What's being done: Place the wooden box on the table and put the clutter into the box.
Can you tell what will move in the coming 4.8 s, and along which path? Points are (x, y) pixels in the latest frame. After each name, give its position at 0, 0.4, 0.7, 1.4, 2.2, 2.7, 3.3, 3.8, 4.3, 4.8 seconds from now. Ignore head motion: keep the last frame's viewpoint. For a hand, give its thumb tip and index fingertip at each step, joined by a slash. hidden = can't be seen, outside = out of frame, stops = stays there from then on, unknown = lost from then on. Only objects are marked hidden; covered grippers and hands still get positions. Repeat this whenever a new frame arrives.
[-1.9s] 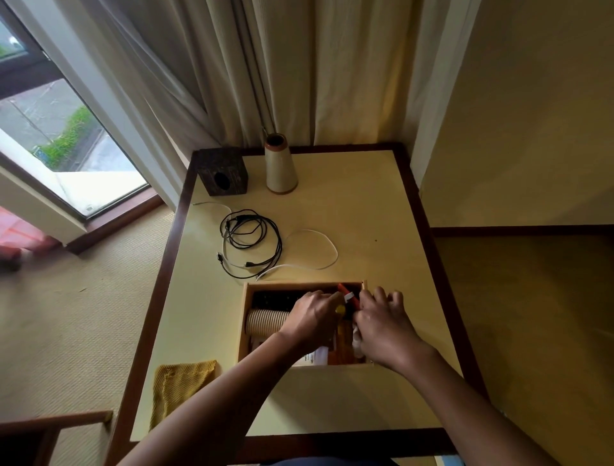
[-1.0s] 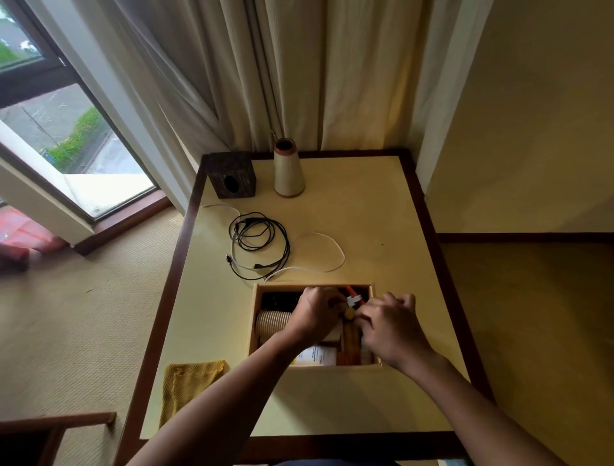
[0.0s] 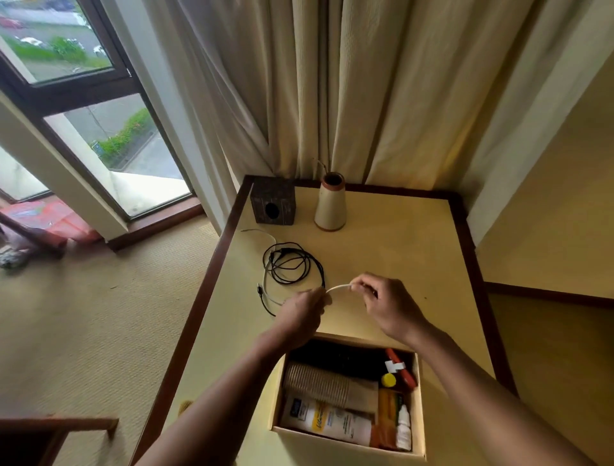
white cable: (340, 286) (369, 212) (379, 136) (392, 267) (270, 192) (358, 207) (343, 271) (352, 322) (378, 294) (370, 267)
left hand: (323, 298)/(329, 304) (319, 267)/(328, 289) (328, 211)/(345, 231) (354, 255)/(365, 295) (168, 109)/(178, 120) (295, 278)/(307, 293) (325, 247)/(339, 260) (357, 277)/(357, 293) (362, 305)/(388, 309) (366, 245)/(371, 255)
right hand: (355, 287)/(351, 293) (398, 203)/(394, 188) (405, 156)/(394, 175) (391, 269)/(393, 265) (384, 282)/(382, 299) (395, 233)/(378, 244) (341, 292)/(329, 288) (366, 336)/(349, 314) (405, 272)/(397, 268) (382, 295)/(369, 277)

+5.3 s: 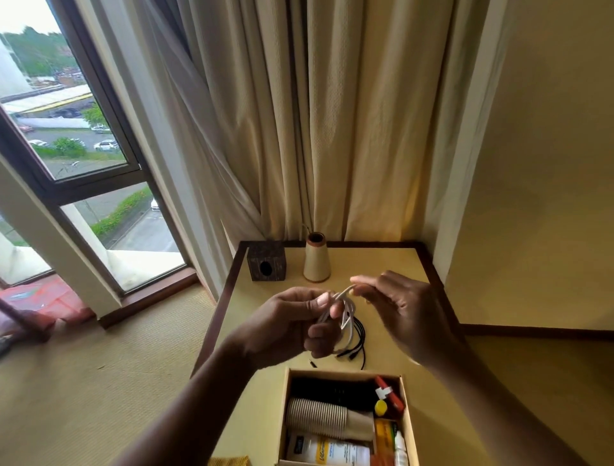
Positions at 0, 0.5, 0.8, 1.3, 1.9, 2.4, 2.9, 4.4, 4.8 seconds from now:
white cable: (343, 307) (328, 244) (334, 318) (335, 313) (342, 317) (347, 319) (351, 315) (340, 318) (354, 334)
left hand: (333, 301)/(343, 315) (337, 259)/(347, 265) (333, 298)/(328, 320) (324, 292)/(318, 308) (331, 283)/(338, 309) (334, 282)/(343, 307) (342, 286)/(355, 303) (336, 286)/(348, 304) (344, 310)/(348, 321)
right hand: (359, 288)/(353, 277) (334, 331)/(320, 311) (353, 325)/(346, 311) (349, 298)/(343, 285) (367, 294)/(355, 282) (359, 314)/(347, 316) (336, 342)/(348, 306) (358, 318)/(352, 312) (373, 330)/(360, 324)

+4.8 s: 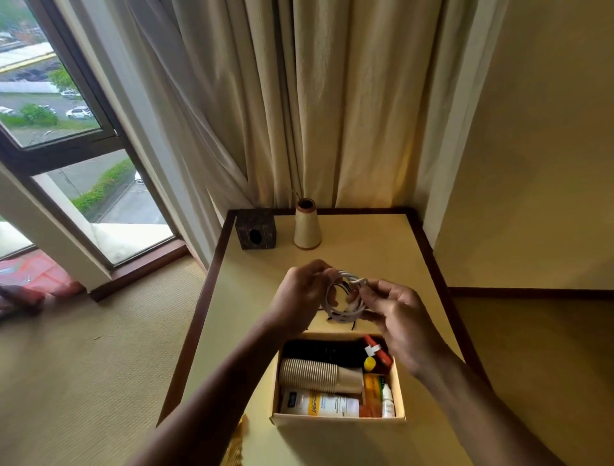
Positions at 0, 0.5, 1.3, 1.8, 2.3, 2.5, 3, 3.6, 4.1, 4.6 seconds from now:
white cable: (343, 296) (369, 361) (374, 402) (377, 389) stops
black multi-plug cable: (342, 309) (342, 309) (342, 309) (342, 309) (301, 262) (295, 261) (284, 233) (341, 240) (347, 236) (334, 264)
left hand: (333, 273)/(338, 284) (353, 346)/(360, 354) (335, 383)/(336, 352) (318, 358)/(317, 339) (313, 349)/(309, 338) (310, 340)/(306, 334) (307, 324)/(301, 312) (310, 238)/(319, 237) (318, 199)/(331, 209) (326, 199)/(333, 208)
right hand: (363, 291)/(349, 286) (373, 343)/(363, 349) (379, 373)/(372, 378) (363, 317)/(362, 328) (314, 275)/(310, 274) (305, 282)/(300, 276) (330, 263)/(328, 257) (388, 197)/(377, 199) (370, 189)/(359, 196) (359, 219)/(359, 202)

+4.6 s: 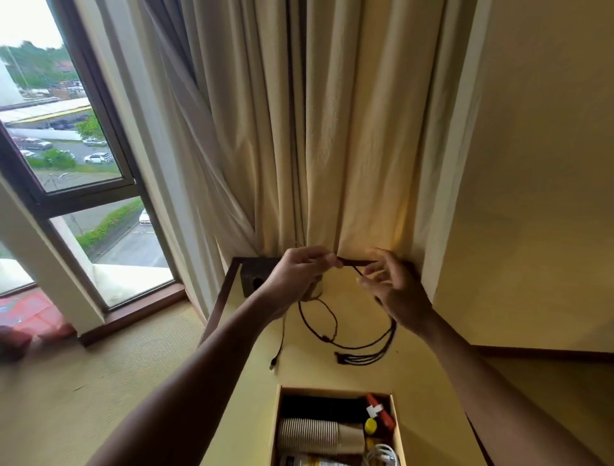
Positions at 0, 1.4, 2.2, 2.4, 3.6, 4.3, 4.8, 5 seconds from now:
black multi-plug cable: (345, 322) (356, 312) (337, 275) (321, 295) (336, 289) (332, 278) (365, 306) (353, 302)
left hand: (331, 257)/(337, 264) (335, 274)/(341, 286) (303, 254)/(310, 260) (322, 234)/(336, 236) (338, 260)/(344, 269) (339, 232)/(355, 239) (351, 293)/(367, 319) (338, 256)/(348, 266)
right hand: (361, 275)/(361, 259) (352, 281)/(346, 269) (344, 285)/(337, 272) (320, 308)/(308, 287) (339, 303)/(326, 307) (335, 308)/(320, 314) (372, 275)/(364, 283) (352, 283)/(345, 295)

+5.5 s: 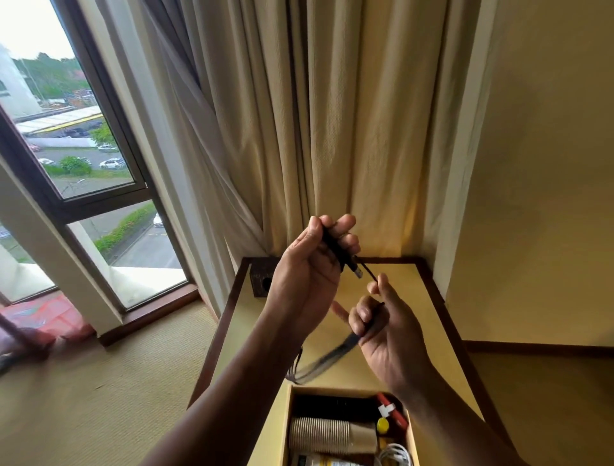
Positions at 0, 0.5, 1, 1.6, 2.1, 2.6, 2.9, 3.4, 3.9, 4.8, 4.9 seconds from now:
black multi-plug cable: (349, 264) (355, 305) (346, 285) (338, 311) (351, 307) (360, 326) (345, 305) (354, 296) (350, 317) (351, 325) (350, 337)
left hand: (321, 223)/(335, 225) (341, 284)/(342, 300) (333, 269)/(344, 281) (344, 300)/(336, 317) (352, 267)/(350, 300) (352, 282)/(369, 300) (330, 276)/(339, 293) (330, 280)/(346, 295) (330, 288)/(353, 313) (341, 301)/(350, 320) (341, 312)/(348, 330)
right hand: (378, 279)/(366, 295) (342, 319)/(336, 319) (348, 303)/(339, 277) (340, 323)/(331, 316) (369, 279)/(356, 280) (362, 279)/(357, 279) (362, 301)/(354, 275) (365, 300)/(353, 296) (363, 310)/(356, 312) (367, 314)/(359, 293) (369, 326)/(359, 307)

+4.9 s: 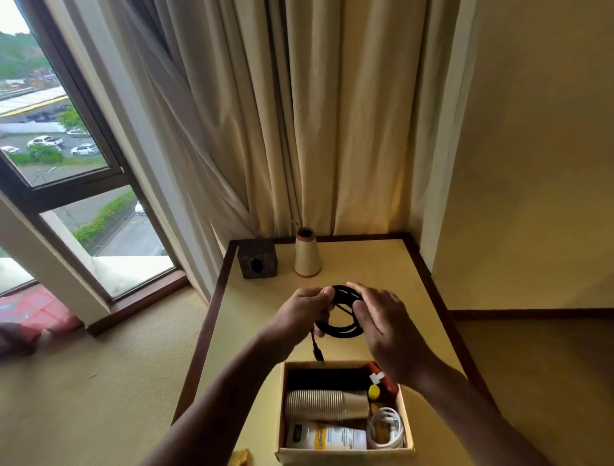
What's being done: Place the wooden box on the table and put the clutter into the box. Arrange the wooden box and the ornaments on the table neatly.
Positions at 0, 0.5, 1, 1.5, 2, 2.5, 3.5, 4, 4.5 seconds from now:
black multi-plug cable: (341, 312) (370, 396) (373, 404) (375, 426) (384, 434) stops
left hand: (331, 289)/(339, 306) (356, 373)/(372, 393) (333, 415)/(331, 383) (328, 412)/(328, 378) (331, 425)/(329, 379) (333, 415)/(330, 379) (334, 415)/(330, 380) (334, 413)/(326, 376) (282, 406)/(287, 390)
right hand: (359, 300)/(349, 283) (381, 378)/(368, 378) (403, 403)/(377, 380) (383, 403)/(373, 397) (379, 417)/(377, 395) (392, 436)/(393, 438) (377, 420)/(374, 409) (381, 406)/(374, 386) (405, 404)/(398, 386)

